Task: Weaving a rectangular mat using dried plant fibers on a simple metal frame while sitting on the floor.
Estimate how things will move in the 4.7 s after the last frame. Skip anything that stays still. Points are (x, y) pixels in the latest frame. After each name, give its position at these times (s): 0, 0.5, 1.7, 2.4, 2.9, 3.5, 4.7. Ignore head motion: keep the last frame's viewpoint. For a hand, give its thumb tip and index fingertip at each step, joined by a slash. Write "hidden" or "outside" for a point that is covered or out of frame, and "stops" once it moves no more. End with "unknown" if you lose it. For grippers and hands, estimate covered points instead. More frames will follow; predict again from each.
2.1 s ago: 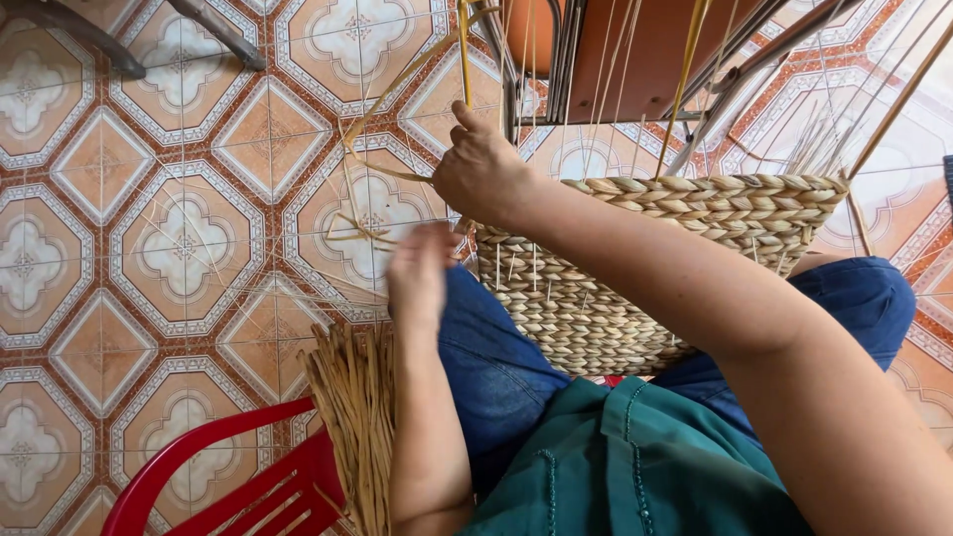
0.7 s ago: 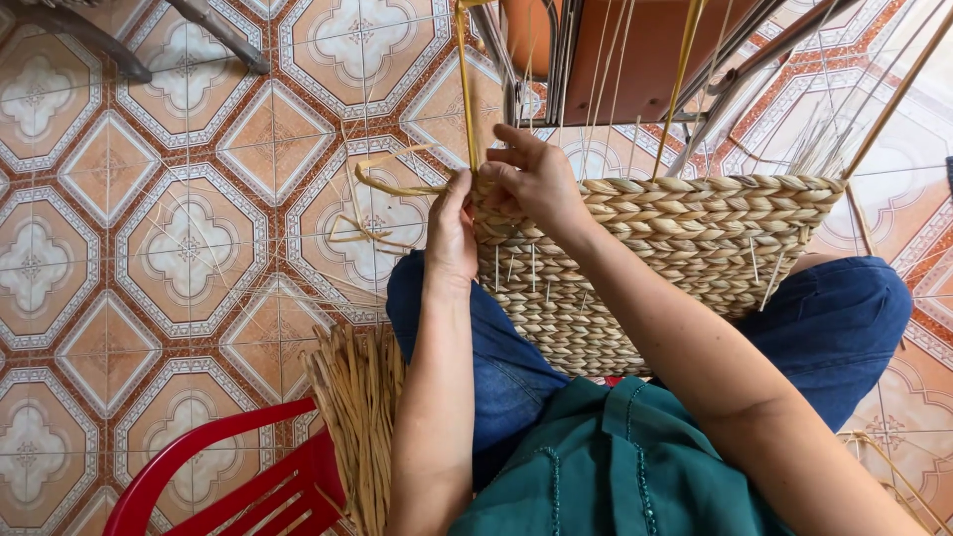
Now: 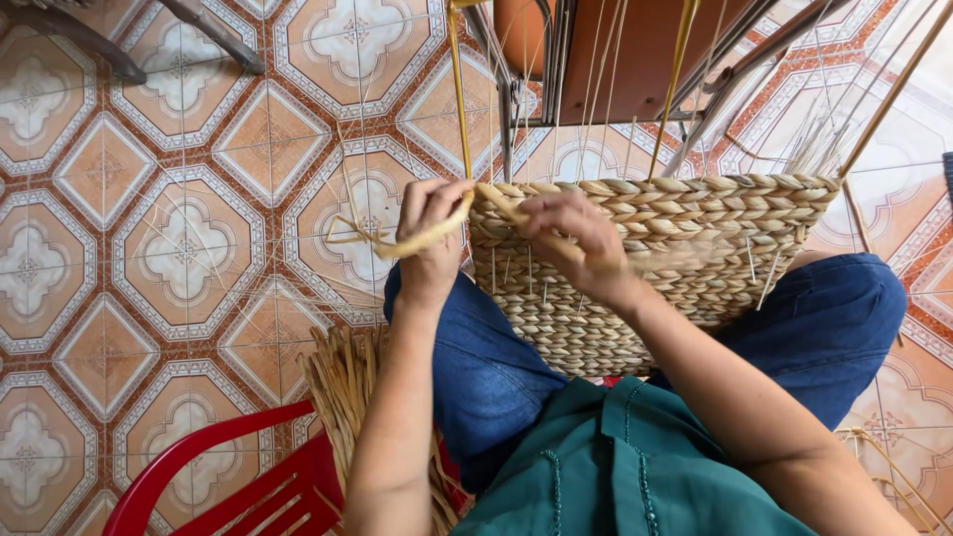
pale dried fiber strand: (421, 237) (429, 226) (552, 189) (605, 194) (570, 199) (530, 204) (650, 83)
tan dried fiber strand: (558, 243) (501, 294) (504, 284) (513, 249) (609, 110) (563, 189) (682, 229)
left hand: (464, 192)/(464, 180) (480, 180)/(482, 176) (485, 167)/(493, 165) (486, 171)/(492, 165) (492, 168)/(487, 162) (510, 177)/(517, 168) (516, 170)/(511, 168)
right hand: (532, 241)/(529, 232) (528, 187)/(510, 176) (584, 209)/(604, 204) (509, 255)/(517, 247) (529, 174)/(532, 161) (563, 193)/(580, 159) (551, 181)/(549, 152)

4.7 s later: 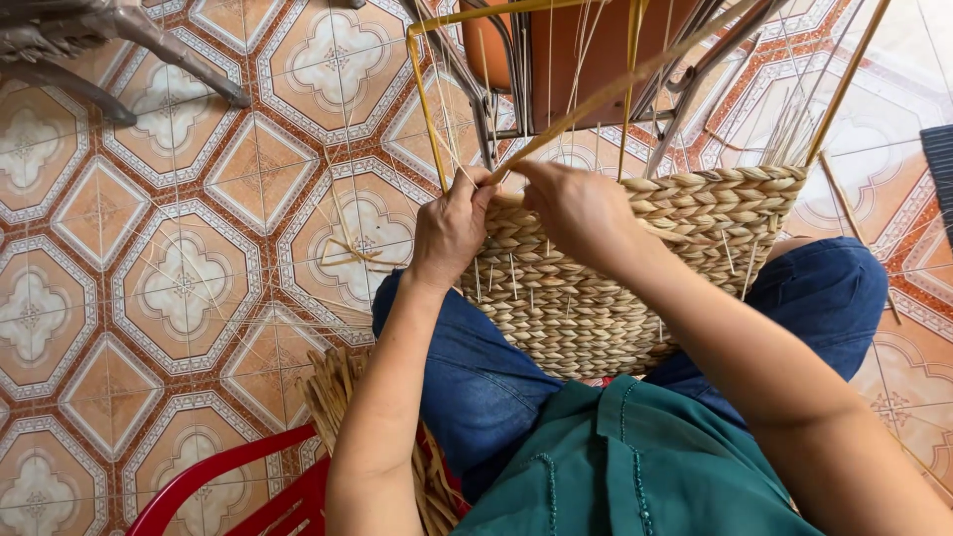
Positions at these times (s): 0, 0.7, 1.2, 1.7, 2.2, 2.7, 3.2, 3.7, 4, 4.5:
pale dried fiber strand: (610, 92) (557, 185) (685, 194) (549, 198) (685, 191) (569, 209) (556, 218) (617, 119) (636, 147) (582, 176)
tan dried fiber strand: (655, 231) (560, 263) (563, 252) (596, 162) (554, 182) (654, 154) (645, 161) (672, 150) (551, 205) (577, 219)
left hand: (490, 184)/(485, 183) (504, 188)/(512, 177) (479, 173)/(475, 159) (519, 188)/(512, 184) (518, 176)/(517, 178) (525, 172)/(530, 169) (521, 167)/(521, 160) (529, 186)/(526, 179) (528, 174)/(529, 168) (554, 186)/(557, 173)
right hand: (523, 192)/(519, 165) (553, 189)/(558, 164) (568, 231)/(559, 200) (562, 173)/(541, 147) (527, 204)/(522, 188) (599, 199)/(620, 197) (579, 224)/(588, 213) (556, 168)/(564, 169) (586, 139)/(575, 152) (592, 180)/(594, 155)

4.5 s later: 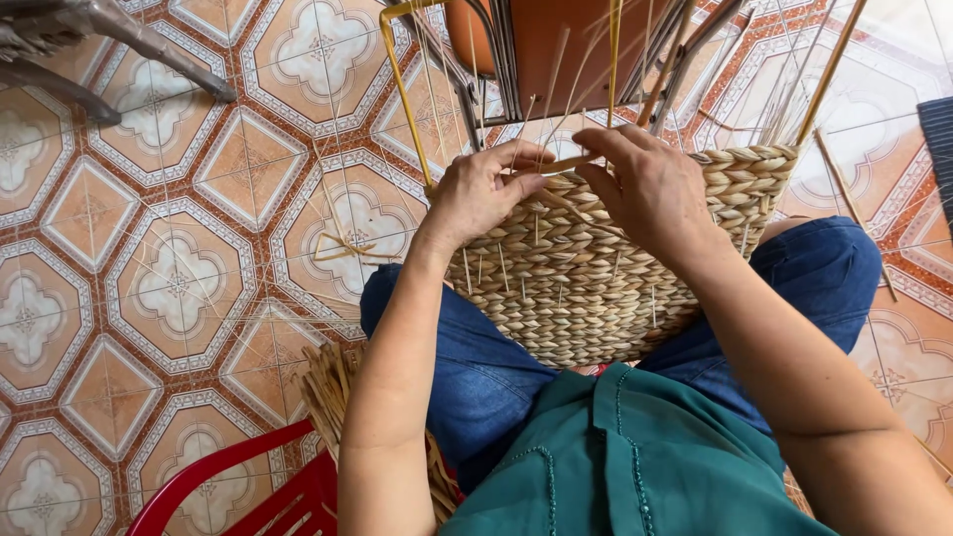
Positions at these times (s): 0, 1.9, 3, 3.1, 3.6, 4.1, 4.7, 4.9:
woven mat on yellow metal frame: (599, 261) (612, 237) (599, 262) (599, 260) (598, 257) (595, 260) stops
pale dried fiber strand: (573, 162) (683, 174) hidden hidden hidden hidden hidden hidden
tan dried fiber strand: (570, 207) (625, 200) (599, 233) (585, 227) (569, 215) (553, 203) (565, 128) (604, 141)
long pale dried fiber strand: hidden (281, 332) (816, 226) (754, 207) (738, 192) (747, 203) (747, 222) (749, 263)
left hand: (541, 174)/(544, 161) (284, 351)/(283, 340) (531, 177)/(527, 169) (529, 178)/(526, 169) (521, 192)/(519, 179) (531, 163)/(524, 149) (531, 163)/(529, 158) (538, 158)/(538, 158)
right hand: (579, 167)/(581, 141) (817, 218)/(817, 210) (666, 199)/(670, 192) (589, 188)/(595, 178) (535, 178)/(547, 162) (570, 219)/(589, 209) (569, 138)/(571, 142) (578, 175)/(566, 174)

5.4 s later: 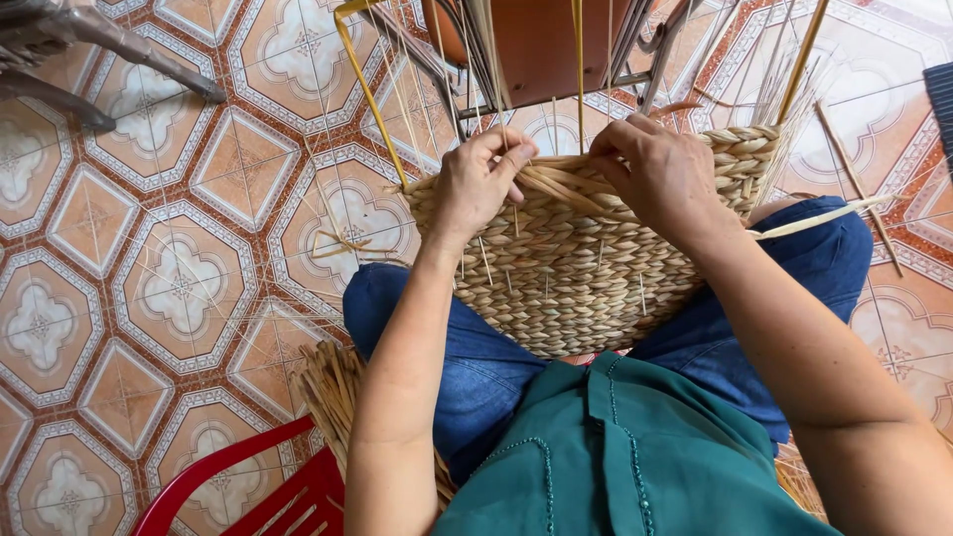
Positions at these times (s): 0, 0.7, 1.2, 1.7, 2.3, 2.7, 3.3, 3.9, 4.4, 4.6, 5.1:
woven mat on yellow metal frame: (590, 250) (583, 247) (587, 245) (578, 249) (574, 245) (575, 243) (575, 250) (577, 246) (571, 251) stops
tan dried fiber strand: (596, 158) (574, 178) (581, 204) (613, 247) (578, 208) (586, 157) (525, 127) (606, 79) (685, 121) (685, 121) (653, 163)
long pale dried fiber strand: (752, 234) (735, 146) (734, 84) (755, 196) (743, 203) (761, 201) (740, 199) (742, 213) (713, 208) (683, 197) (690, 69)
left hand: (532, 154)/(533, 156) (557, 160)/(551, 154) (534, 148)/(534, 142) (557, 148)/(565, 139) (551, 143)/(544, 127) (570, 154)/(569, 147) (565, 148)/(553, 149) (562, 145)/(569, 137) (540, 163)/(531, 135) (585, 190)/(601, 144) (577, 158)/(574, 152)
right hand: (592, 160)/(605, 151) (582, 139)/(587, 124) (581, 119)/(575, 125) (612, 173)/(635, 164) (582, 207)/(610, 174) (607, 170)/(621, 158) (554, 132)/(559, 121) (594, 106)/(601, 55) (683, 159)/(679, 143) (681, 216)/(675, 203) (612, 146)/(608, 140)

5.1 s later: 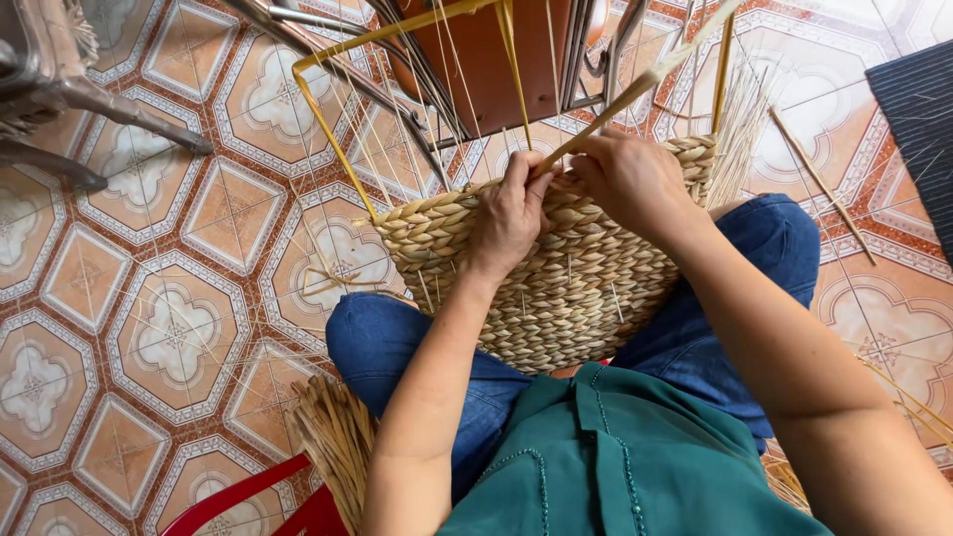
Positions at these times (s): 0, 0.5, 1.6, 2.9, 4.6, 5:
tan dried fiber strand: (620, 171) (598, 206) hidden hidden hidden hidden
long pale dried fiber strand: (643, 83) (689, 133) (760, 184) (760, 192) (758, 199) (647, 178)
left hand: (547, 172)/(544, 166) (557, 157)/(560, 164) (578, 173)/(583, 166) (574, 150)/(573, 134) (522, 149)/(503, 111) (220, 354)/(204, 341)
right hand: (580, 158)/(576, 153) (616, 172)/(596, 157) (616, 167)/(621, 156) (615, 166)/(640, 159) (646, 167)/(660, 170) (715, 180)/(712, 171)

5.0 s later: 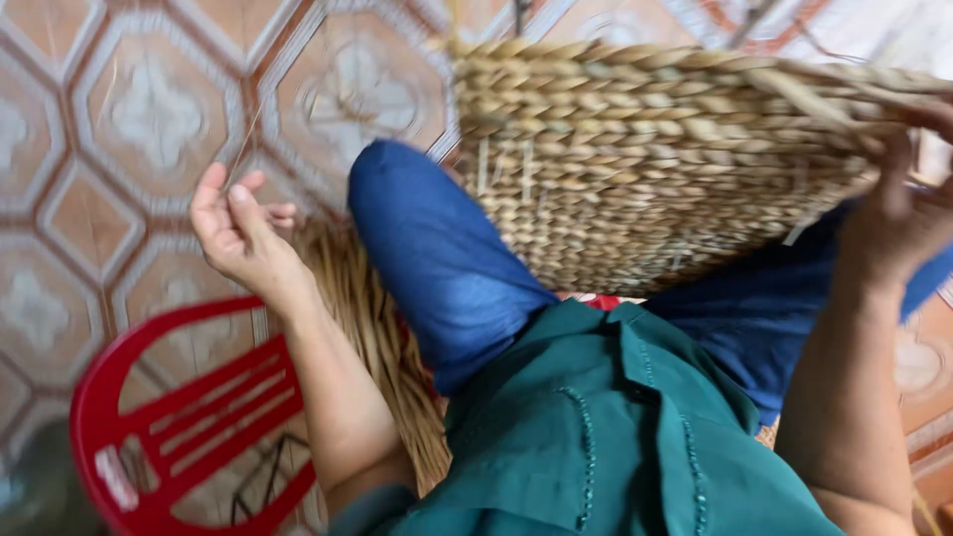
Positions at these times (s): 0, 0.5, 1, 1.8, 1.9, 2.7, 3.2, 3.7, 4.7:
woven mat on yellow metal frame: (663, 164) (637, 153) (637, 153) (637, 153) (643, 174) (627, 189) (623, 185) (618, 187) (615, 185)
long pale dried fiber strand: (812, 101) (822, 103) (832, 104) (832, 104) (837, 132) (934, 214) (877, 238) outside (768, 70)
long thick dried fiber strand: hidden (306, 262) (281, 208) outside outside outside outside outside (864, 170)
left hand: (235, 190)/(217, 169) (319, 272)/(314, 270) (290, 236)/(277, 225) (686, 102)/(698, 85) (705, 87)/(714, 68) (722, 100)/(740, 86) (745, 58)/(741, 45) (761, 68)/(754, 63) (783, 41)/(784, 41)

